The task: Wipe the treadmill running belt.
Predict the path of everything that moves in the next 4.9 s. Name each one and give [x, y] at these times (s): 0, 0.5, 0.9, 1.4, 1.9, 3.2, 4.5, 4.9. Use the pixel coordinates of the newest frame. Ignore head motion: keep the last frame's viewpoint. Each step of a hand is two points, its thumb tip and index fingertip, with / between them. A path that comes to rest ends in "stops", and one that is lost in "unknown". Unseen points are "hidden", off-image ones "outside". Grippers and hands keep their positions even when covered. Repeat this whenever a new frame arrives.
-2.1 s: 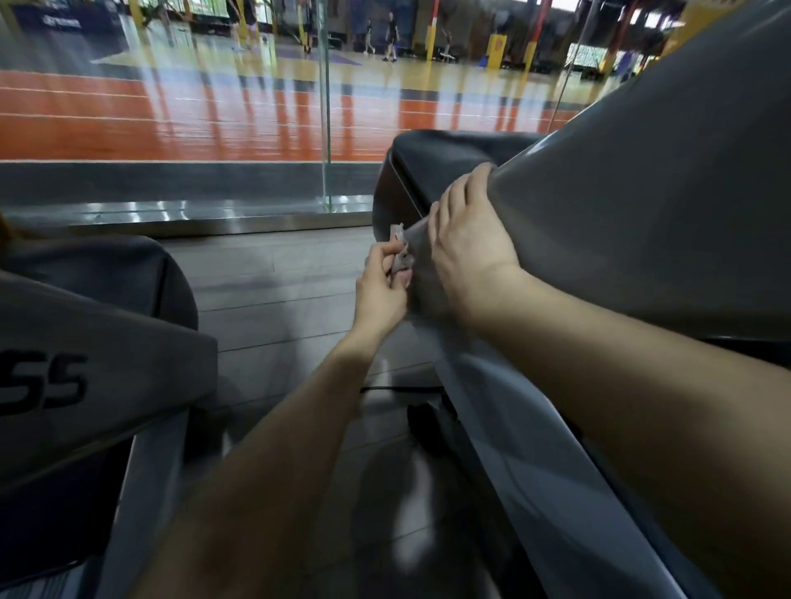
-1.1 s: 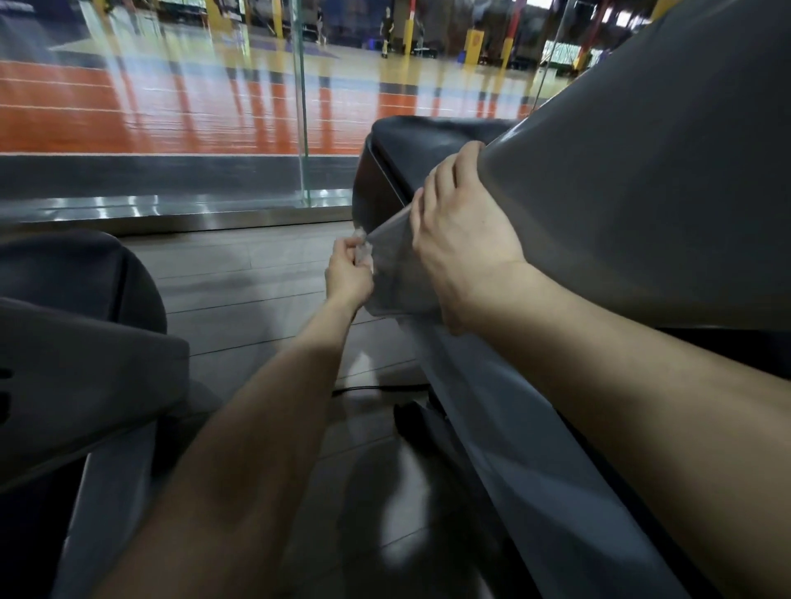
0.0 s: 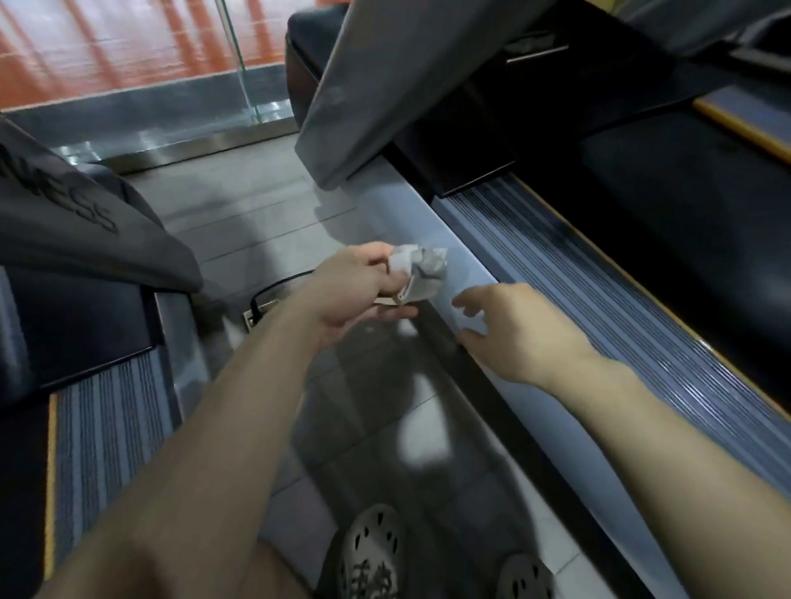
crumpled white wipe: [419, 272] [423, 304] [427, 301] [431, 290] [430, 274] [388, 238] [470, 189] [507, 202]
left hand: [402, 289]/[415, 275] [390, 308]/[410, 293] [397, 313]/[405, 305] [422, 288]/[409, 294] [426, 296]/[427, 281] [398, 246]/[382, 246] [444, 197]/[458, 180] [492, 200]/[500, 188]
right hand: [460, 332]/[459, 311] [452, 320]/[454, 290] [448, 315]/[452, 321] [410, 328]/[440, 315] [446, 290]/[449, 308] [504, 308]/[479, 257] [490, 308]/[478, 266] [540, 331]/[539, 270]

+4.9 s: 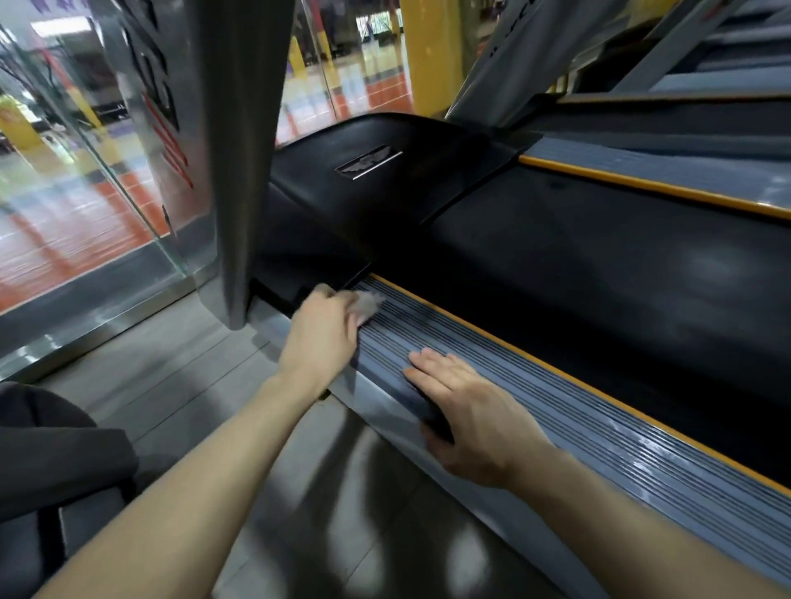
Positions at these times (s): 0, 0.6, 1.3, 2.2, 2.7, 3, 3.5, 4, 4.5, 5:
crumpled white wipe: [365, 305] [395, 356] [283, 451] [294, 332] [291, 356] [272, 338] [298, 362] [318, 387] [364, 424] [391, 446]
left hand: [349, 310]/[355, 295] [384, 363]/[379, 356] [288, 461]/[281, 468] [297, 344]/[291, 336] [295, 360]/[292, 360] [278, 343]/[274, 342] [309, 366]/[305, 366] [328, 391]/[324, 393] [369, 424]/[369, 433] [394, 446]/[395, 453]
right hand: [423, 423]/[405, 361] [412, 436]/[408, 362] [339, 402]/[327, 335] [334, 361]/[330, 329] [334, 358]/[325, 326] [337, 357]/[324, 325] [339, 351]/[325, 323] [338, 347]/[324, 326] [403, 402]/[392, 370] [407, 400]/[391, 368]

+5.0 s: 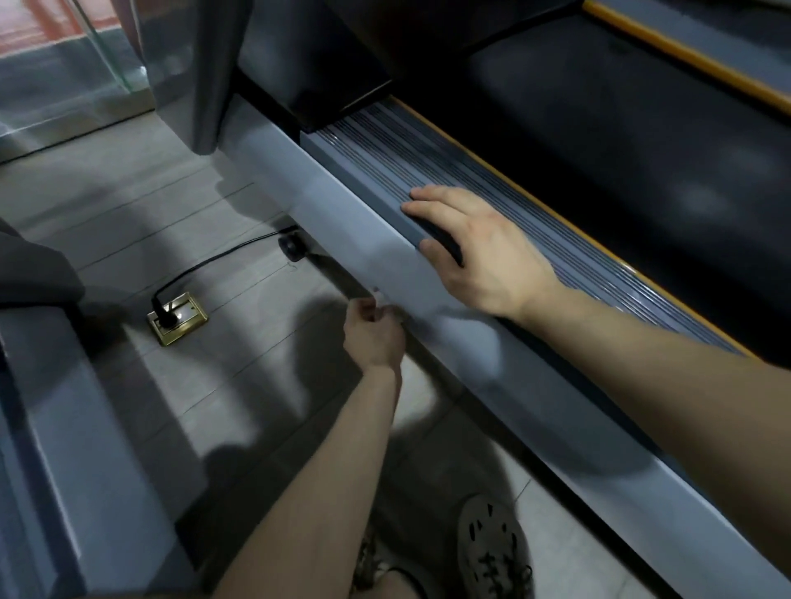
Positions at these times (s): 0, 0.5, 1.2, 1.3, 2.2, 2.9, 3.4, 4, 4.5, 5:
crumpled white wipe: [379, 300] [418, 311] [544, 422] [520, 410] [590, 464] [424, 299] [444, 362] [558, 489] outside outside
left hand: [383, 301]/[382, 307] [423, 314]/[413, 316] [548, 432]/[550, 418] [518, 408]/[526, 401] [593, 471]/[599, 463] [427, 313]/[428, 301] [439, 368]/[446, 364] [552, 495]/[559, 493] outside [753, 575]/outside
right hand: [423, 241]/[407, 204] [469, 282]/[448, 264] [619, 394]/[561, 333] [654, 387]/[561, 334] outside/[730, 472] [611, 379]/[575, 303] [679, 435]/[620, 366] [741, 524]/[669, 471] outside outside

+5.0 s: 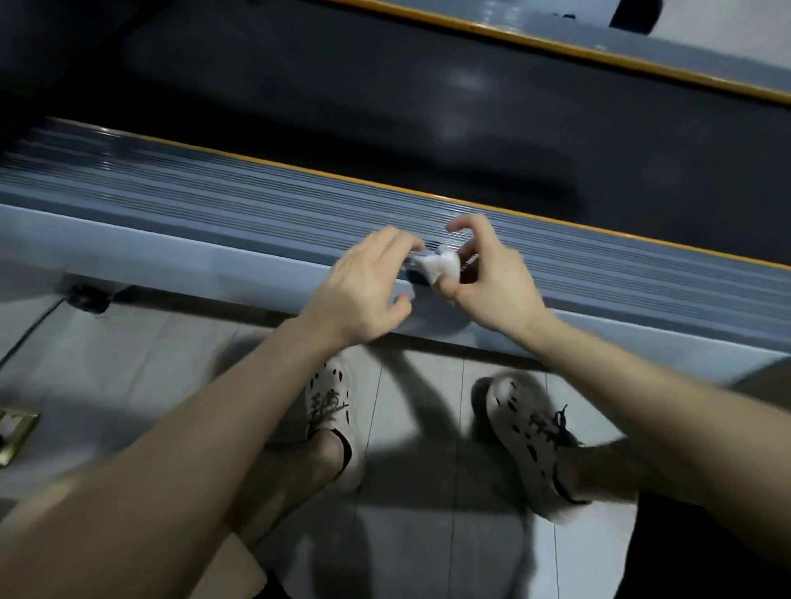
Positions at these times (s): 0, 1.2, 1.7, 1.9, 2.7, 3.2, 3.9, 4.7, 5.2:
crumpled white wipe: [438, 266] [446, 332] [437, 337] [567, 369] [736, 388] [741, 356] outside outside outside
left hand: [403, 297]/[416, 253] [387, 324]/[409, 273] [443, 317]/[444, 263] [512, 309]/[521, 255] [580, 305]/[597, 267] [570, 308]/[589, 272] [594, 315]/[591, 284] outside outside
right hand: [443, 282]/[450, 237] [444, 331]/[446, 337] [434, 338]/[438, 341] [565, 371]/[572, 370] [722, 390]/[735, 386] [728, 364]/[738, 357] outside outside outside

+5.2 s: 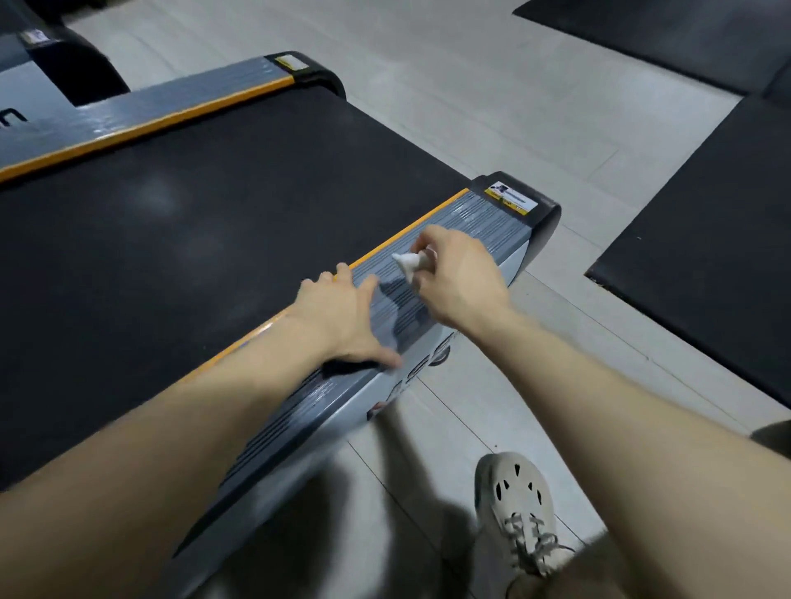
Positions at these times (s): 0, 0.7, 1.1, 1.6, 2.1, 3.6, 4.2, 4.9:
crumpled white wipe: [412, 262] [339, 217] [391, 221] [401, 212] [400, 221] [419, 192] [387, 195] [359, 228]
left hand: [414, 362]/[371, 271] [408, 336]/[365, 278] [413, 332]/[371, 269] [411, 332]/[368, 269] [408, 325]/[363, 277] [403, 249]/[362, 250] stops
right hand: [421, 271]/[417, 255] [343, 213]/[340, 202] [390, 202]/[392, 209] [418, 221]/[406, 204] [409, 217]/[418, 206] [429, 186]/[427, 184] [400, 182]/[393, 182] [361, 233]/[346, 224]

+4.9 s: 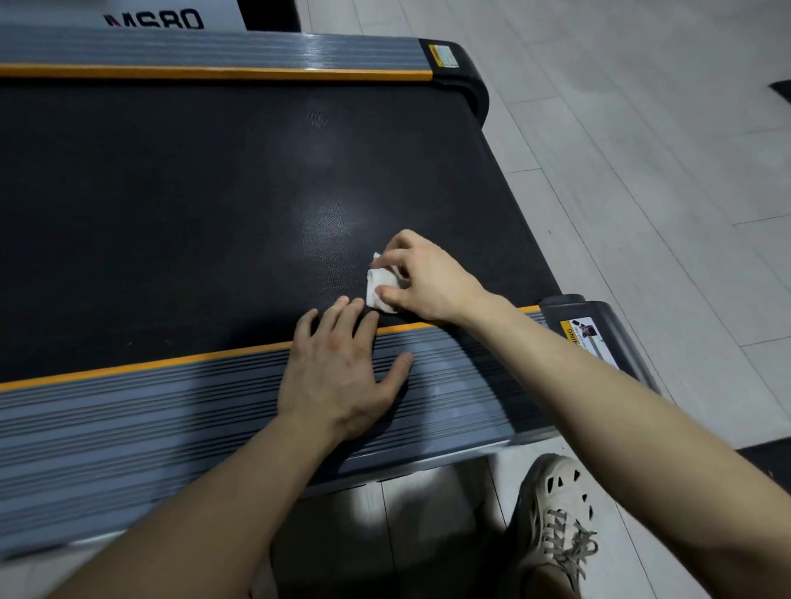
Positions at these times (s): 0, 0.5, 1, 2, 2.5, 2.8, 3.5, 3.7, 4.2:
crumpled white wipe: [383, 285] [368, 303] [376, 284] [452, 233] [519, 273] [418, 302] [489, 241] [342, 300] [310, 290]
left hand: [409, 350]/[373, 318] [352, 330]/[326, 303] [351, 327]/[326, 302] [354, 327]/[320, 293] [355, 326]/[335, 295] [354, 327]/[333, 297] [358, 327]/[338, 293] [356, 332]/[326, 291] [223, 337]/[208, 300]
right hand: [379, 293]/[373, 272] [372, 317]/[356, 298] [385, 284]/[372, 279] [462, 240]/[465, 232] [524, 277]/[528, 271] [428, 318]/[422, 308] [497, 246]/[490, 236] [349, 303]/[333, 295] [317, 280]/[311, 278]

